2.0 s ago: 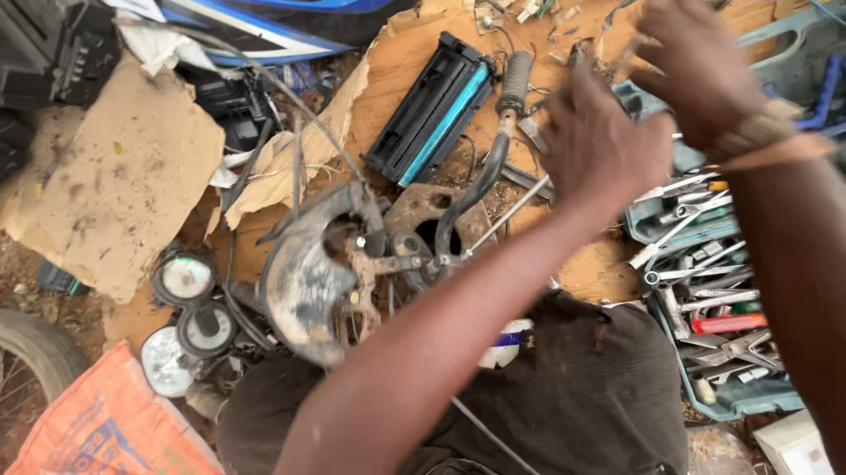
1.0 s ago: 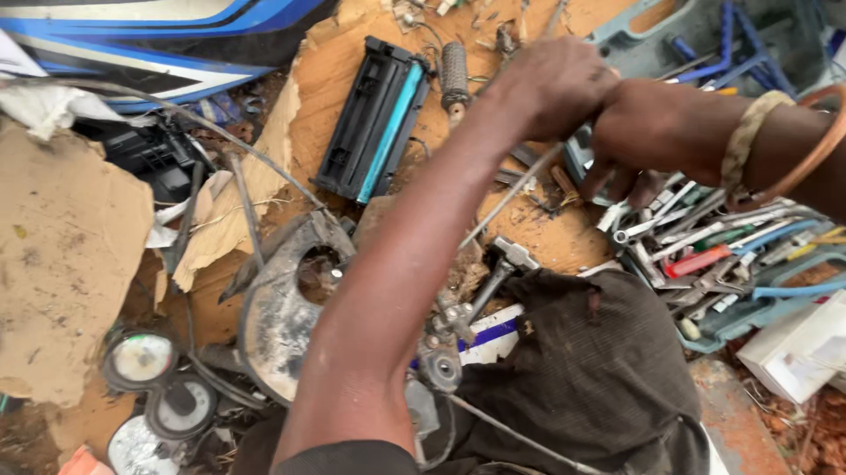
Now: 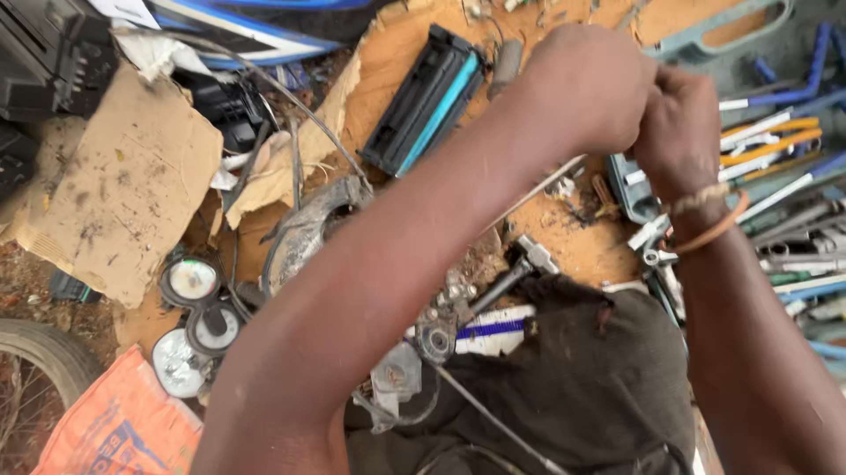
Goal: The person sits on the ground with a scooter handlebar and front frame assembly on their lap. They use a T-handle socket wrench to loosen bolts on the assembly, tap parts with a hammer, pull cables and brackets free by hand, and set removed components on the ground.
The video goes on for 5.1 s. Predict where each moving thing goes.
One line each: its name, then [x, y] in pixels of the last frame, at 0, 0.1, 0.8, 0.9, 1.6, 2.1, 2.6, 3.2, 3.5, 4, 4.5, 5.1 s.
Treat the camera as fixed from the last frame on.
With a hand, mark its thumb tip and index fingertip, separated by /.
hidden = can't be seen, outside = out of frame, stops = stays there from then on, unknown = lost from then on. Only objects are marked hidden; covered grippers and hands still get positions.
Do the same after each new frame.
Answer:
T-handle socket wrench: [576, 162] [575, 161] [542, 190] [537, 191] [594, 159] [586, 155] [558, 164] [598, 158] [601, 153] [673, 160] [577, 134] [616, 120]
left hand: [621, 119]/[623, 104] [626, 150]/[584, 136] [670, 129]/[605, 124] [670, 121]/[604, 113] [684, 74]/[661, 87] [672, 47]/[627, 67] [729, 130]/[691, 114] [670, 27]/[721, 38] [713, 24]/[723, 101] [715, 54]/[654, 93] [649, 4]/[608, 49] [589, 143]/[550, 140]
right hand: [640, 77]/[624, 86] [639, 81]/[624, 98] [577, 14]/outside [579, 21]/outside [616, 137]/[612, 119] [591, 139]/[651, 95] [586, 132]/[598, 136] [667, 100]/[619, 123] [664, 124]/[620, 131] [744, 128]/[727, 113] [632, 61]/[636, 97] [637, 55]/[611, 66]

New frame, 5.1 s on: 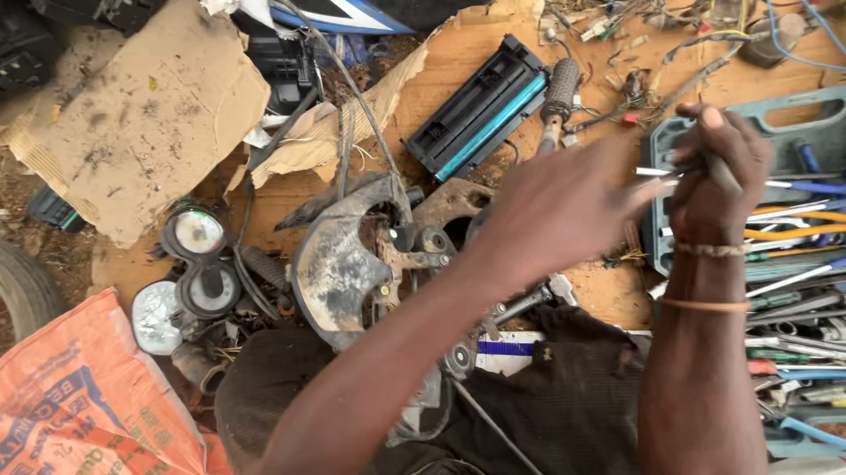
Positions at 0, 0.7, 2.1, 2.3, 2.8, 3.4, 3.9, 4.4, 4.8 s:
T-handle socket wrench: [681, 172] [650, 211] [639, 226] [642, 222] [631, 209] [661, 196] [640, 198] [649, 201] [648, 199]
left hand: [678, 189]/[625, 177] [543, 260]/[533, 259] [554, 256]/[544, 258] [554, 261]/[544, 264] [544, 263]/[539, 265] [551, 260]/[543, 260] [552, 259]/[544, 258] [546, 266]/[541, 263] [543, 267]/[534, 263]
right hand: [721, 116]/[689, 120] [710, 160]/[732, 133] [694, 155]/[741, 147] [739, 132]/[738, 136] [723, 144]/[707, 134] [719, 155]/[737, 159] [703, 124]/[716, 144] [765, 124]/[751, 93] [695, 165]/[736, 131]

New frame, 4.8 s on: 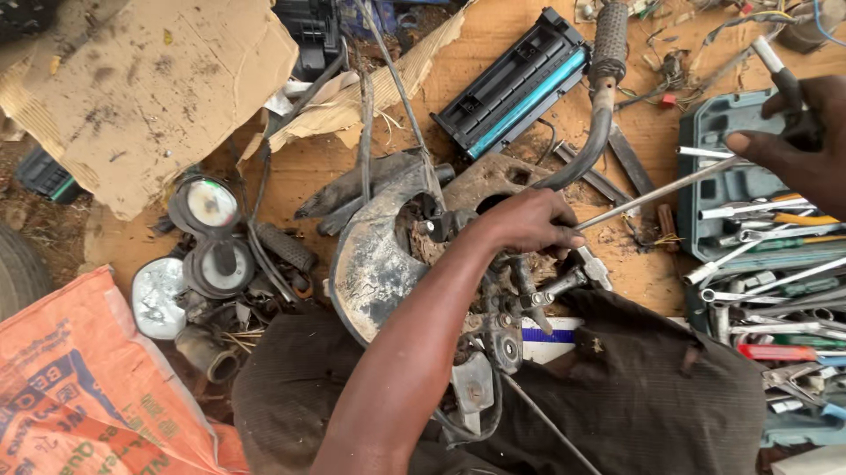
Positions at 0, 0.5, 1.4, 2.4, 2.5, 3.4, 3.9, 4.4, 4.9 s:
T-handle socket wrench: [687, 181] [676, 172] [684, 162] [709, 189] [703, 195] [711, 190] [698, 158] [687, 138] [692, 172]
right hand: [737, 146]/[778, 114] [828, 97]/[792, 102] [721, 126]/[787, 111] [832, 131]/[807, 92] [786, 155]/[765, 115] [778, 124]/[739, 103] outside/[824, 80] [833, 83]/[813, 56] [742, 134]/[740, 120]

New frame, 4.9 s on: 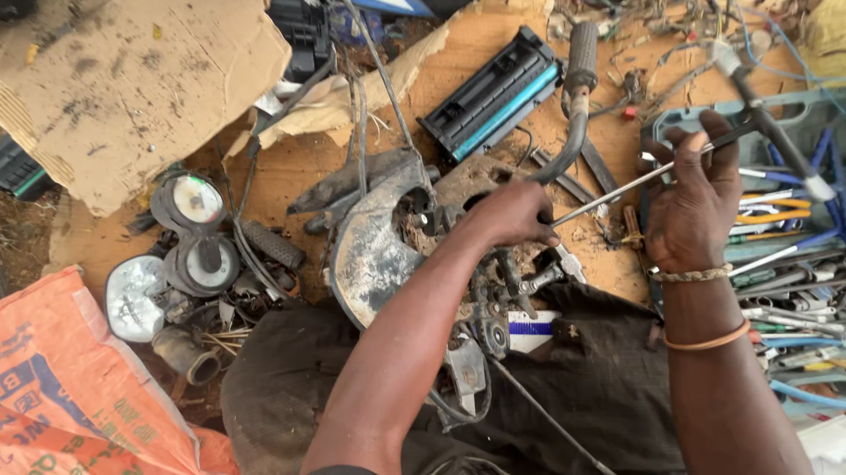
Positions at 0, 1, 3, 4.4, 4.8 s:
T-handle socket wrench: [654, 173] [657, 176] [637, 263] hidden [665, 251]
orange printed rice sack: [73, 389] [73, 389] [73, 389] [50, 461] [30, 461]
left hand: [558, 243]/[544, 234] [536, 254]/[540, 238] [478, 422]/[469, 421] outside outside
right hand: [696, 139]/[693, 127] [670, 152]/[684, 135] [676, 204]/[664, 201] unknown

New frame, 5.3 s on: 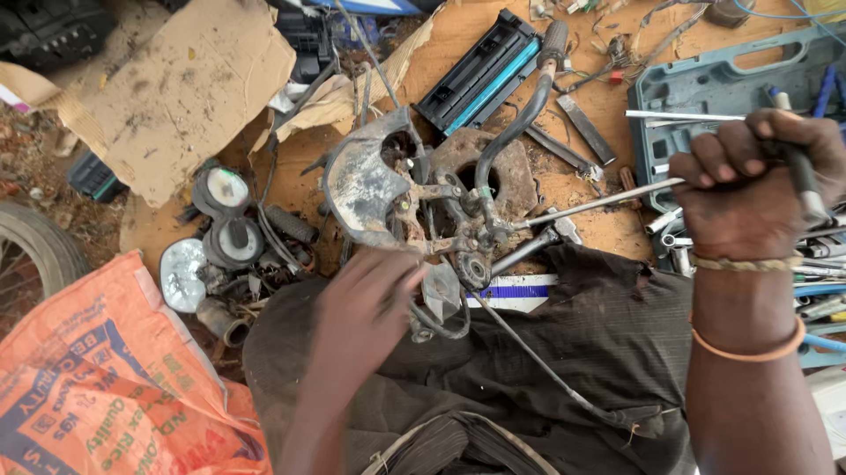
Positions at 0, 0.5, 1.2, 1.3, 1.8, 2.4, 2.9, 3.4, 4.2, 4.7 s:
T-handle socket wrench: [648, 189] [619, 163] [604, 151] [618, 140] [624, 141] [634, 152] [627, 151] [631, 145] [606, 136] [602, 139]
left hand: [416, 283]/[411, 260] [450, 248]/[488, 198] [447, 256]/[502, 216] [448, 256]/[504, 217] [456, 255]/[507, 205] [431, 196]/[420, 184] [418, 194]/[414, 190] [415, 194]/[410, 190] [415, 186]/[409, 184] [415, 183]/[407, 180]
right hand: [785, 132]/[773, 166] [725, 82]/[721, 110] [713, 58]/[704, 85] [718, 63]/[689, 77] [691, 60]/[657, 59] [676, 73]/[707, 77] [726, 60]/[707, 65] [714, 85]/[694, 53] [685, 49]/[671, 34] [697, 46]/[660, 38]

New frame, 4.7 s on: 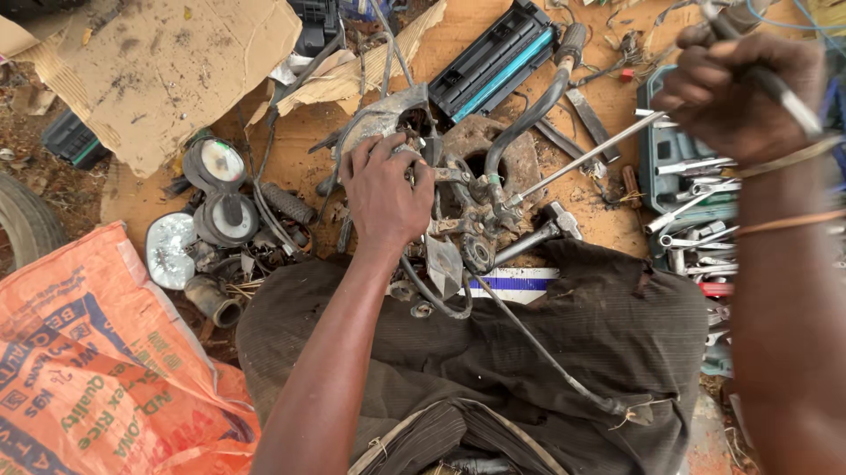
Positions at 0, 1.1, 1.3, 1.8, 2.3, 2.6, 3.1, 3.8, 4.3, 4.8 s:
T-handle socket wrench: [621, 136] [635, 137] [641, 152] [645, 157] [630, 142] [635, 152] [637, 148] [629, 150] [631, 136] [635, 147]
right hand: [728, 47]/[691, 36] [724, 71]/[735, 61] [746, 71]/[750, 61] [736, 80]/[748, 60] [678, 81]/[724, 68] [697, 69]/[715, 75] [748, 63]/[736, 30] [660, 102]/[711, 45] [762, 69]/[714, 74] [720, 69]/[713, 54]

